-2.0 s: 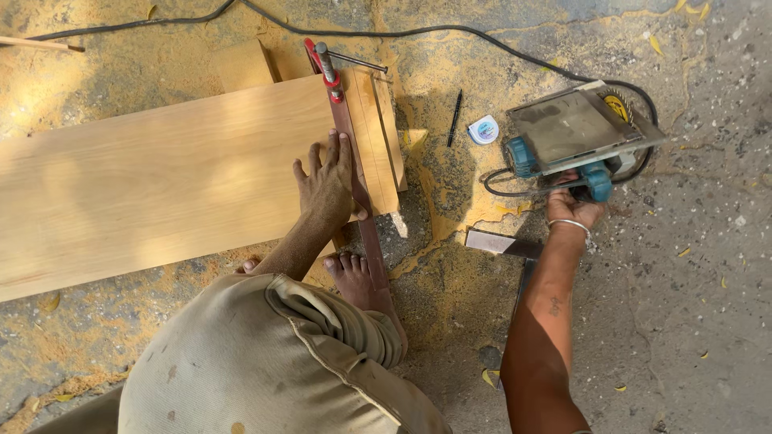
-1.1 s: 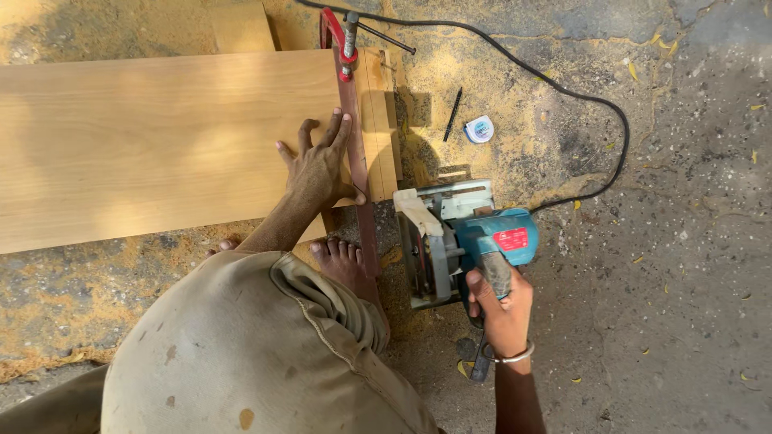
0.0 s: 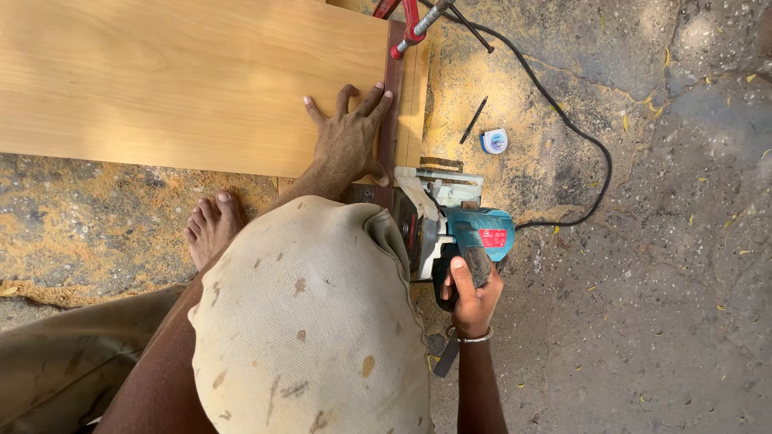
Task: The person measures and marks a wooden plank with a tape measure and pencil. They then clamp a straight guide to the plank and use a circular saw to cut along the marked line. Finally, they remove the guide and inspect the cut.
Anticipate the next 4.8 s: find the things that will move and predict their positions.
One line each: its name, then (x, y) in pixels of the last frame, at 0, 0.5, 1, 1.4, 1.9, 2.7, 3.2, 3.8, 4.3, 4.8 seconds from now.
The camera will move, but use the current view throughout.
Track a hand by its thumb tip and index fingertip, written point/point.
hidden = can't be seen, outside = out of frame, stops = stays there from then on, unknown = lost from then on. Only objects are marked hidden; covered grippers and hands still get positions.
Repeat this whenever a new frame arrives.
teal circular saw: (456, 231) (453, 224) (454, 221) (456, 221) (459, 228) (460, 223) (462, 219) (463, 220) (461, 219) (459, 211)
left hand: (382, 192)/(386, 93) (387, 192)/(389, 94) (393, 195)/(392, 96) (395, 198)/(393, 99) (394, 197)/(393, 100) (397, 198)/(395, 99) (400, 197)/(396, 100) (398, 198)/(395, 99) (398, 197)/(395, 99) (394, 193)/(393, 94)
right hand: (458, 261)/(456, 261) (464, 256)/(460, 265) (471, 253)/(468, 257) (472, 250)/(471, 253) (471, 263)/(469, 267) (475, 255)/(471, 261) (477, 253)/(474, 259) (477, 259)/(475, 260) (476, 254)/(474, 255) (476, 245)/(473, 249)

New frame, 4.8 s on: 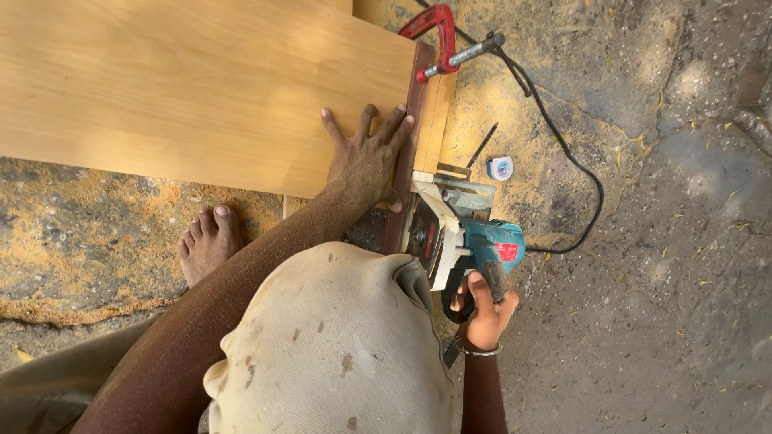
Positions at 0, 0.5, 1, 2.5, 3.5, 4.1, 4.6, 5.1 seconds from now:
teal circular saw: (461, 241) (452, 233) (451, 230) (451, 191) (460, 150) (466, 141) (468, 134) (470, 125)
right hand: (476, 276)/(471, 280) (476, 259)/(468, 272) (474, 261)/(465, 277) (481, 210)/(479, 216) (490, 167)/(487, 169) (494, 150)/(495, 149) (498, 138)/(500, 137) (500, 127)/(498, 134)

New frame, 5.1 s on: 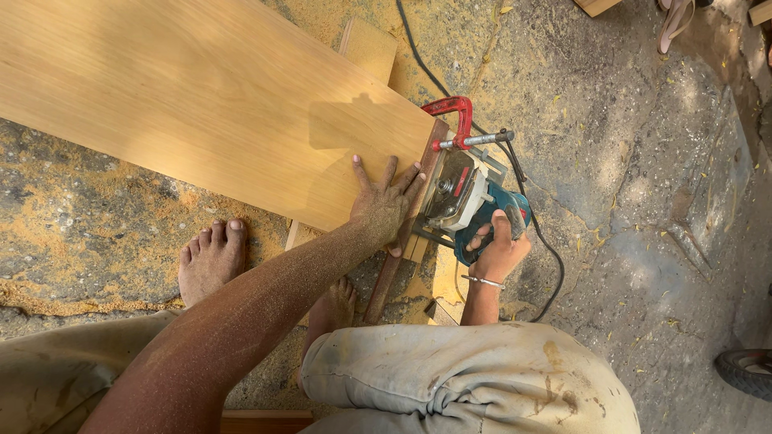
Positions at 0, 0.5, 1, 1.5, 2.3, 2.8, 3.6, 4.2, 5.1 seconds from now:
teal circular saw: (475, 205) (476, 196) (477, 192) (478, 187) (476, 182) (475, 175) (474, 169) (477, 165) (494, 261)
left hand: (395, 261)/(419, 176) (394, 260)/(419, 175) (394, 259)/(421, 174) (393, 258)/(420, 174) (390, 258)/(418, 173) (388, 258)/(416, 172) (380, 258)/(410, 173) (365, 245)/(400, 161) (351, 224)/(392, 138)
right hand: (499, 212)/(497, 216) (502, 204)/(502, 206) (503, 198)/(501, 203) (504, 195)/(501, 201) (503, 190)/(502, 192) (501, 186)/(500, 191) (500, 177)/(497, 180) (487, 167)/(486, 170) (482, 295)/(481, 291)

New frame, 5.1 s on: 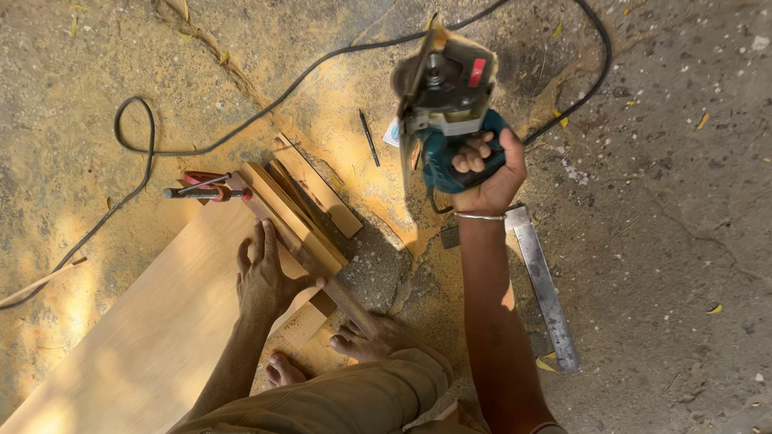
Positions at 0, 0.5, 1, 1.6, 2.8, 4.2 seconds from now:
teal circular saw: (449, 108) (507, 121) (515, 127) (516, 139) (498, 128) (498, 128)
dark wooden guide strip: (308, 258) (308, 258) (308, 258) (308, 258) (308, 258) (281, 253)
left hand: (326, 286)/(266, 225) (319, 289)/(287, 215) (313, 293)/(292, 222) (309, 292)/(293, 224) (318, 296)/(266, 218) (312, 293)/(286, 223)
right hand: (512, 132)/(496, 140) (552, 154)/(549, 153) (561, 151)/(546, 157) (573, 163)/(535, 176) (282, 186)/(264, 154) (328, 338)/(330, 320)

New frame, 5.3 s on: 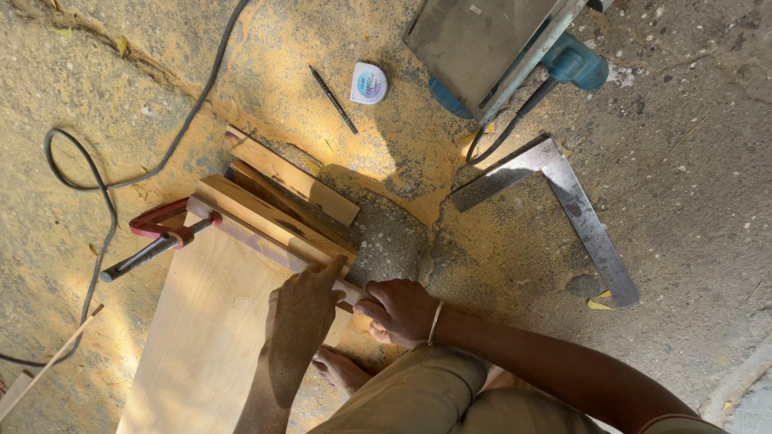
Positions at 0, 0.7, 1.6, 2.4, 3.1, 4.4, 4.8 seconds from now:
dark wooden guide strip: (287, 258) (302, 250) (294, 253) (302, 251) (297, 249) (261, 282) (261, 282)
red C-clamp: (166, 229) (166, 229) (166, 229) (166, 229) (166, 229) hidden (200, 219)
left hand: (342, 293)/(339, 256) (340, 279)/(281, 236) (332, 279)/(331, 242) (343, 278)/(273, 234) (345, 279)/(281, 234) (250, 190)/(213, 178) (259, 188)/(235, 195)
right hand: (357, 309)/(375, 308) (369, 320)/(371, 307) (376, 322)/(371, 310) (372, 322)/(383, 312) (368, 336)/(369, 315) (170, 243)/(185, 229) (152, 269)/(167, 208)

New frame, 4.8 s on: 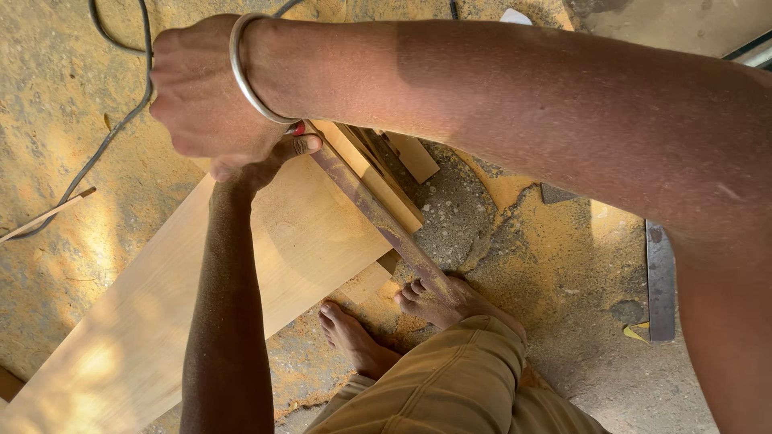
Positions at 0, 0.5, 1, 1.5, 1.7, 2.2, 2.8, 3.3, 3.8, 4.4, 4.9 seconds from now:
dark wooden guide strip: (368, 205) (359, 199) (350, 179) (351, 180) (350, 180) (351, 177) (351, 178) (353, 183) (359, 183) (360, 179) (361, 186)
red C-clamp: (296, 129) (275, 149) (268, 134) (268, 137) (267, 136) (265, 133) (267, 130) (264, 132) (268, 129) stops
left hand: (321, 118)/(288, 122) (326, 155)/(280, 125) (338, 162)/(292, 120) (338, 168)/(298, 136) (338, 164)/(293, 122) (337, 161)/(294, 143) (337, 160)/(295, 141) (333, 162)/(298, 139) (333, 156)/(294, 116) (336, 159)/(287, 113) (340, 159)/(289, 106)
right hand: (228, 176)/(259, 108) (365, 230)/(384, 188) (374, 233)/(391, 207) (376, 229)/(389, 205) (377, 229)/(389, 205) (376, 228)/(389, 206) (377, 225)/(388, 204) (399, 243)/(417, 219) (423, 252)/(425, 247) (424, 249)/(426, 244) (429, 240)/(436, 239)

